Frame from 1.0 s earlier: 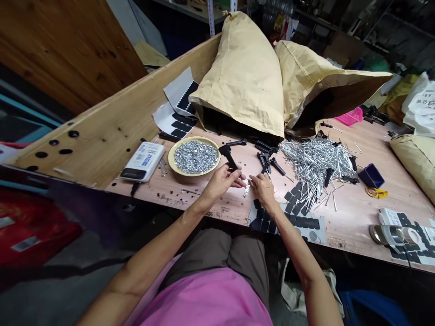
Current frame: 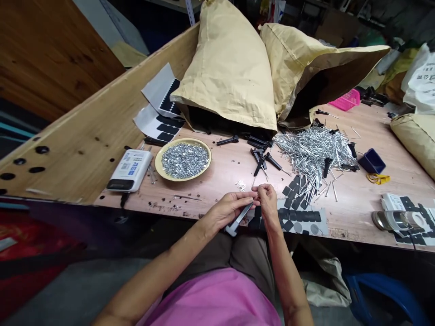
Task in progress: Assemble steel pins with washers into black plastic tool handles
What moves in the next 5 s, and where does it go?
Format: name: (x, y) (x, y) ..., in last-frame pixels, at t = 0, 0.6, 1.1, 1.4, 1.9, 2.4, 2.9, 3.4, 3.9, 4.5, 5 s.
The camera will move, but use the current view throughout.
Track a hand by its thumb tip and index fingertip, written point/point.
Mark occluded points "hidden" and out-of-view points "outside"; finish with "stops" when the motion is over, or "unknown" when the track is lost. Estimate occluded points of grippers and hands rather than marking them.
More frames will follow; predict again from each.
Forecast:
black plastic handle with steel pin: (239, 219) (235, 227) (238, 232) (237, 229) (232, 230) (228, 231) (226, 231) (228, 230) (224, 227) (223, 207) (220, 197)
left hand: (255, 199)/(256, 195) (257, 201)/(257, 201) (262, 204)/(265, 201) (262, 205)/(265, 199) (260, 213)/(265, 210) (258, 211)/(264, 207) (258, 211)/(264, 208) (258, 206)/(262, 204) (254, 202)/(259, 201) (242, 190)/(244, 192) (232, 185)/(232, 174)
right hand: (258, 186)/(259, 188) (263, 191)/(268, 193) (264, 196)/(270, 197) (264, 202)/(263, 198) (265, 203)/(261, 204) (262, 203)/(257, 203) (262, 203)/(259, 203) (259, 197)/(256, 200) (256, 194)/(254, 193) (259, 177)/(257, 184) (257, 179)/(254, 182)

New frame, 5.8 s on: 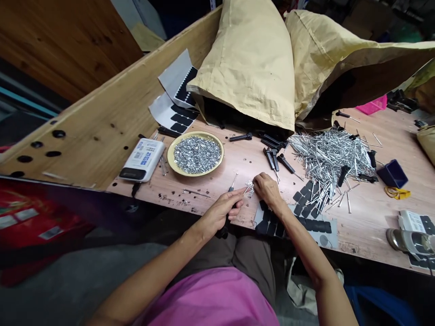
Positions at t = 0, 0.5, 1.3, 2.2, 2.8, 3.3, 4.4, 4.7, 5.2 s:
black plastic handle with steel pin: (224, 227) (227, 226) (225, 230) (226, 224) (214, 207) (215, 208) (224, 228) (223, 228) (226, 224)
left hand: (248, 196)/(252, 189) (258, 196)/(259, 191) (259, 205)/(265, 199) (258, 199)/(261, 197) (235, 180)/(235, 176) (240, 187)/(240, 184) (257, 203)/(264, 197) (255, 210)/(264, 205) (257, 207)/(263, 203)
right hand: (255, 182)/(251, 185) (260, 186)/(266, 185) (263, 195)/(259, 196) (264, 189)/(258, 187) (261, 190)/(256, 187) (256, 186)/(253, 189) (263, 196)/(259, 194) (264, 201)/(260, 200) (264, 201)/(261, 202)

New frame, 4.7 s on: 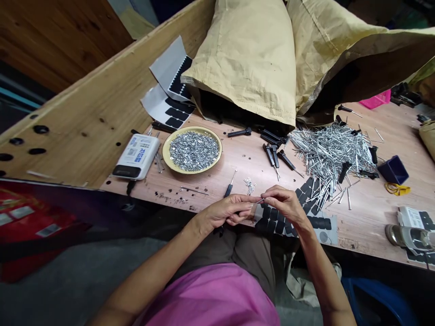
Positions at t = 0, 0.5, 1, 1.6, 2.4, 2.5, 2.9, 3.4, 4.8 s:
black plastic handle with steel pin: (222, 226) (225, 223) (226, 223) (228, 222) (229, 223) (231, 221) (232, 222) (232, 222) (225, 199)
left hand: (255, 207)/(264, 202) (257, 205)/(263, 200) (258, 204)/(264, 198) (259, 199)/(265, 191) (260, 204)/(266, 198) (260, 203)/(265, 196) (263, 204)/(267, 198) (264, 203)/(270, 198) (242, 183)/(243, 184)
right hand: (264, 199)/(259, 198) (264, 198)/(260, 200) (265, 196)/(261, 197) (267, 191)/(260, 191) (269, 198)/(259, 195) (270, 197)/(261, 193) (269, 197)/(261, 195) (269, 194)/(267, 193) (273, 176)/(274, 176)

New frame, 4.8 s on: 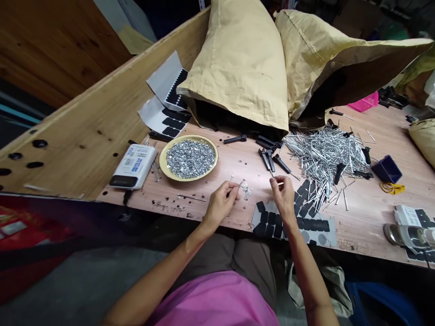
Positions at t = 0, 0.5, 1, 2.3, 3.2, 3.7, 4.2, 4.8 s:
black plastic handle with steel pin: (222, 205) (210, 199) (203, 200) stops
black plastic handle with steel pin: (264, 159) (267, 159) (223, 224) (222, 233) (221, 235) (229, 222) (229, 219) (219, 201)
left hand: (238, 188)/(239, 189) (227, 184)/(226, 182) (243, 203)/(247, 208) (254, 200)/(256, 194) (255, 209)/(260, 206) (252, 205)/(260, 202) (248, 199)/(254, 197) (238, 187)/(241, 178)
right hand: (269, 180)/(270, 180) (280, 177)/(276, 179) (258, 193)/(253, 192) (258, 193)/(264, 192) (259, 201)/(253, 199) (259, 200)/(256, 194) (260, 189)/(260, 189) (275, 185)/(272, 187)

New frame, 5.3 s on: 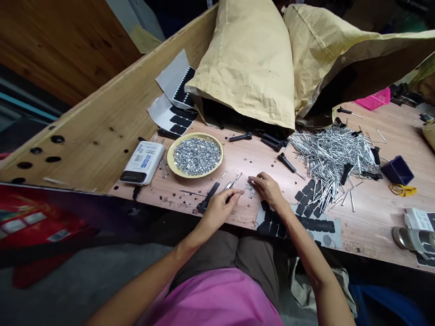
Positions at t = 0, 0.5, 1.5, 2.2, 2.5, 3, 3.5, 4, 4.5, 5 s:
black plastic handle with steel pin: (217, 213) (220, 225) (225, 232) (229, 226) (231, 219) (229, 220) (229, 227) (233, 219) (235, 217) (239, 216)
left hand: (239, 194)/(244, 193) (247, 195)/(249, 189) (257, 196)/(258, 189) (259, 198)/(264, 190) (260, 201)/(263, 201) (254, 200)/(260, 196) (262, 199)/(265, 207) (261, 202)/(265, 202) (263, 199)/(268, 201) (261, 198)/(264, 203)
right hand: (253, 183)/(247, 183) (256, 183)/(256, 184) (261, 190)/(265, 188) (268, 191)/(263, 185) (263, 195)/(260, 195) (264, 194)/(258, 191) (264, 195)/(260, 195) (266, 196)/(262, 199) (274, 192)/(264, 183) (263, 192)/(261, 192)

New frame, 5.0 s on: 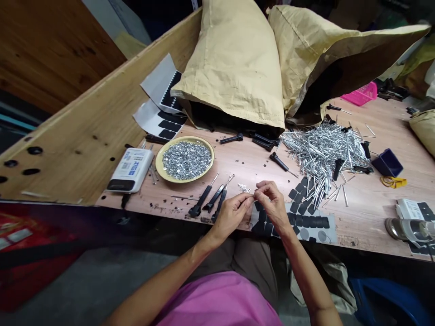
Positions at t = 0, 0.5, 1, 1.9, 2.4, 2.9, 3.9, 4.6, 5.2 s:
black plastic handle with steel pin: (230, 217) (215, 196) (215, 200) stops
black plastic handle with steel pin: (279, 161) (282, 160) (224, 226) (218, 235) (220, 233) (218, 233) (223, 232) (228, 227) (226, 226)
left hand: (252, 197)/(256, 202) (227, 176)/(226, 176) (243, 205)/(251, 199) (244, 202)/(248, 198) (250, 202)/(252, 195) (251, 207)/(258, 199) (255, 206)/(262, 201) (257, 205)/(261, 199) (254, 207)/(260, 201)
right hand: (254, 191)/(252, 191) (297, 171)/(289, 171) (257, 193)/(251, 188) (249, 189)/(253, 185) (254, 194)/(257, 193) (257, 198)/(253, 198) (257, 196)/(256, 201) (261, 196)/(258, 197) (260, 201)/(254, 200)

